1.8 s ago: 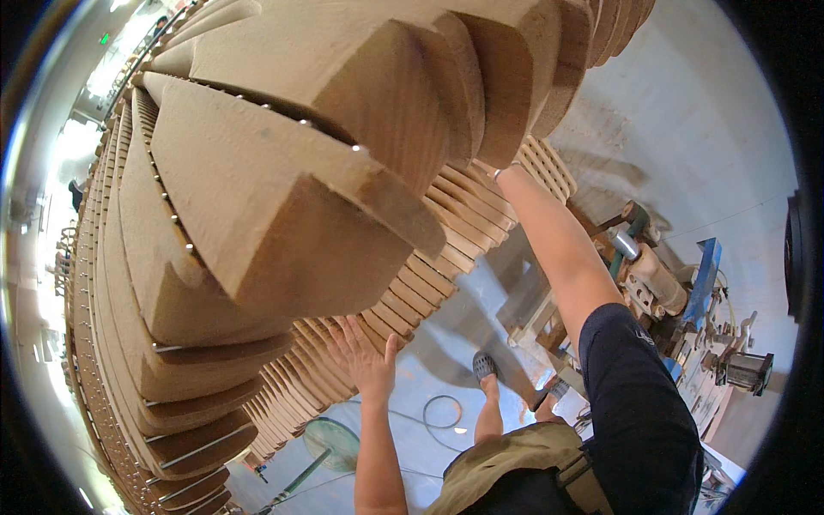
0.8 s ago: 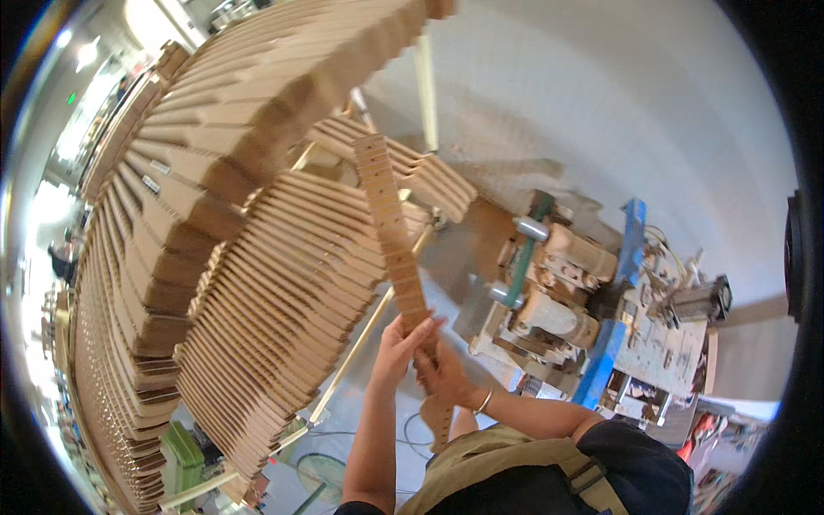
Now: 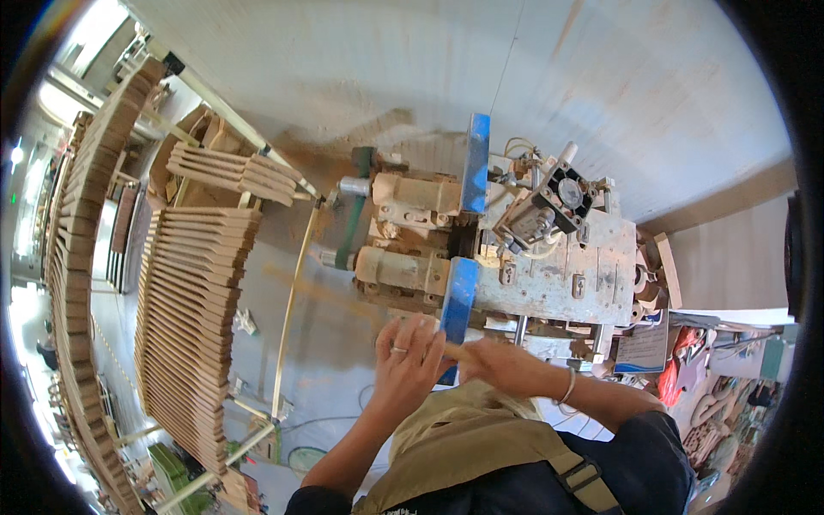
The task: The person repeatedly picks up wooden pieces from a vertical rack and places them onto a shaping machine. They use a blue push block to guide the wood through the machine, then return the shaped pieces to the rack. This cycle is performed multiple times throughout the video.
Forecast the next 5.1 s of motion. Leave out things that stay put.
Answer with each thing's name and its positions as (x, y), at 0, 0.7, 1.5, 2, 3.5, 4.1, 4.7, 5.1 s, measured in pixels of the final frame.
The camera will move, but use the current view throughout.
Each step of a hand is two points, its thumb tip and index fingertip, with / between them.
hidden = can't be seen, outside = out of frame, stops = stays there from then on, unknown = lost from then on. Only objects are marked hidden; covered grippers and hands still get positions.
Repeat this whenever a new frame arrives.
wooden guitar neck: (412, 337) (508, 252) (511, 242) (513, 243) (517, 284) (506, 296) (513, 227) (519, 191)
blue push handle of sliding carriage: (458, 309) (458, 294) (456, 295) (453, 295) (440, 331) (443, 347) (458, 273) (458, 232)
left hand: (443, 357)/(437, 339) (464, 333)/(450, 310) (459, 337)/(449, 311) (455, 334)/(434, 312) (445, 371)/(423, 361) (450, 380)/(426, 371) (465, 309)/(441, 294) (467, 265)/(441, 252)
right hand: (470, 377)/(459, 354) (538, 275)/(529, 251) (535, 255)/(523, 236) (525, 252)/(513, 238) (513, 298)/(531, 273) (513, 312)/(522, 284) (526, 242)/(532, 216) (525, 204)/(530, 182)

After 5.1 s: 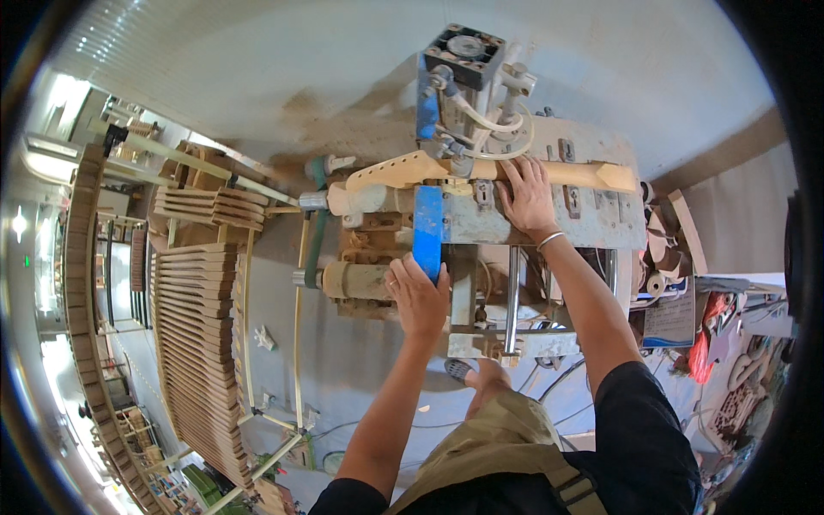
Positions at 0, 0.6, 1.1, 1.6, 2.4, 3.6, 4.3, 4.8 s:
wooden guitar neck: (493, 170) (496, 177) (497, 237) (486, 236) (240, 303) hidden hidden hidden
wooden guitar neck: hidden hidden hidden hidden hidden hidden (217, 237) (223, 317)
blue push handle of sliding carriage: (427, 229) (424, 240) (428, 302) (436, 302) (413, 295) stops
left hand: (441, 266)/(408, 257) (439, 280)/(409, 267) (440, 340)/(411, 325) (445, 343)/(414, 326) (230, 285)/(238, 278) (328, 407)/(323, 404) (307, 386)/(306, 382) (245, 344)/(243, 334)
right hand: (503, 184)/(505, 157) (501, 190)/(517, 164) (511, 249)/(521, 222) (506, 257)/(509, 237) (307, 359)/(299, 312) (205, 227)/(207, 223) (208, 244)/(219, 235) (255, 380)/(256, 366)

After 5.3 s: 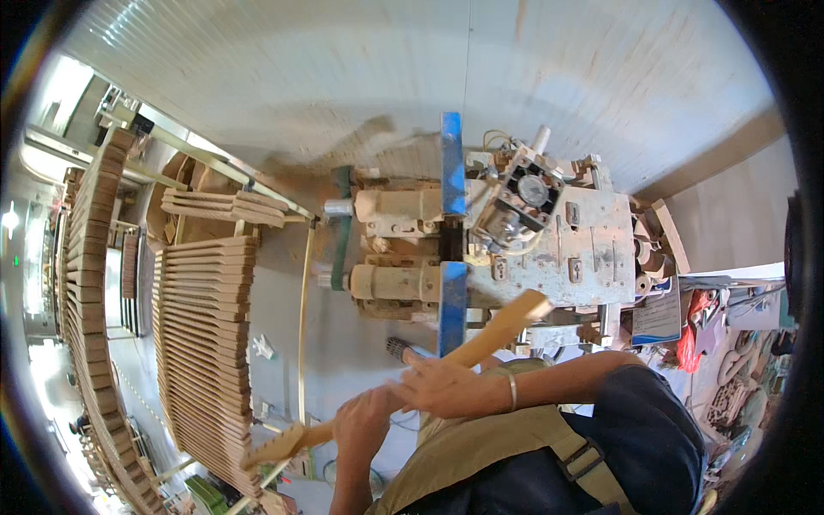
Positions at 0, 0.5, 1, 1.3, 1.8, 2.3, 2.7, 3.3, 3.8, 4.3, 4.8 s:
wooden guitar neck: (406, 390) (498, 295) (507, 244) (503, 233) (503, 236) (500, 239) (500, 239) (507, 237) (509, 246) (501, 292) (508, 280)
blue push handle of sliding carriage: (452, 306) (452, 299) (452, 295) (452, 295) (452, 294) (451, 294) (449, 301) (443, 298) (441, 309) (447, 354) (451, 343)
left hand: (386, 406)/(383, 393) (479, 336)/(468, 319) (463, 336)/(451, 315) (462, 336)/(451, 315) (461, 336)/(450, 314) (461, 334)/(449, 315) (459, 336)/(434, 317) (452, 334)/(431, 324) (451, 347)/(431, 336) (457, 388)/(433, 377) (462, 374)/(435, 361)
right hand: (408, 408)/(391, 381) (535, 304)/(520, 289) (545, 260)/(534, 240) (544, 248)/(530, 230) (540, 245)/(526, 229) (523, 251)/(512, 233) (519, 245)/(509, 235) (512, 252)/(511, 230) (505, 263)/(521, 236) (511, 302)/(527, 278) (518, 295)/(523, 271)

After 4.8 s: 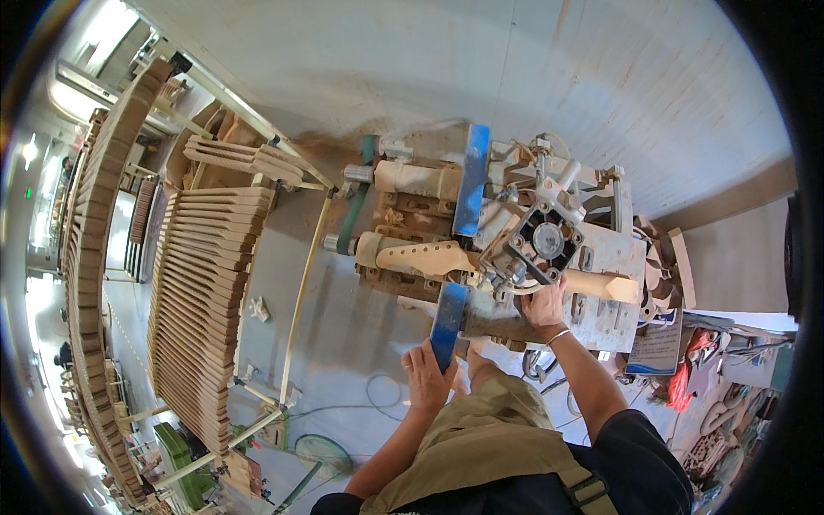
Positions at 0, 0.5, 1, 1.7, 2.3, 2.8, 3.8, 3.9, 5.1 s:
wooden guitar neck: (515, 274) (519, 204) (525, 176) (521, 225) (519, 235) (428, 262) (233, 174) (235, 175) (236, 164)
blue push handle of sliding carriage: (447, 324) (459, 248) (461, 217) (450, 273) (454, 283) (451, 261) stops
left hand: (453, 359)/(428, 340) (463, 286)/(440, 265) (469, 251)/(445, 234) (455, 308)/(429, 291) (458, 323)/(433, 301) (445, 308)/(444, 281) (307, 387)/(303, 388) (309, 391)/(306, 393) (326, 395)/(324, 396)
right hand: (523, 291)/(532, 268) (528, 212)/(536, 195) (530, 184)/(541, 169) (523, 234)/(541, 215) (553, 252)/(552, 228) (491, 321)/(482, 308) (242, 181)/(244, 174) (242, 182)/(244, 175) (250, 164)/(252, 165)

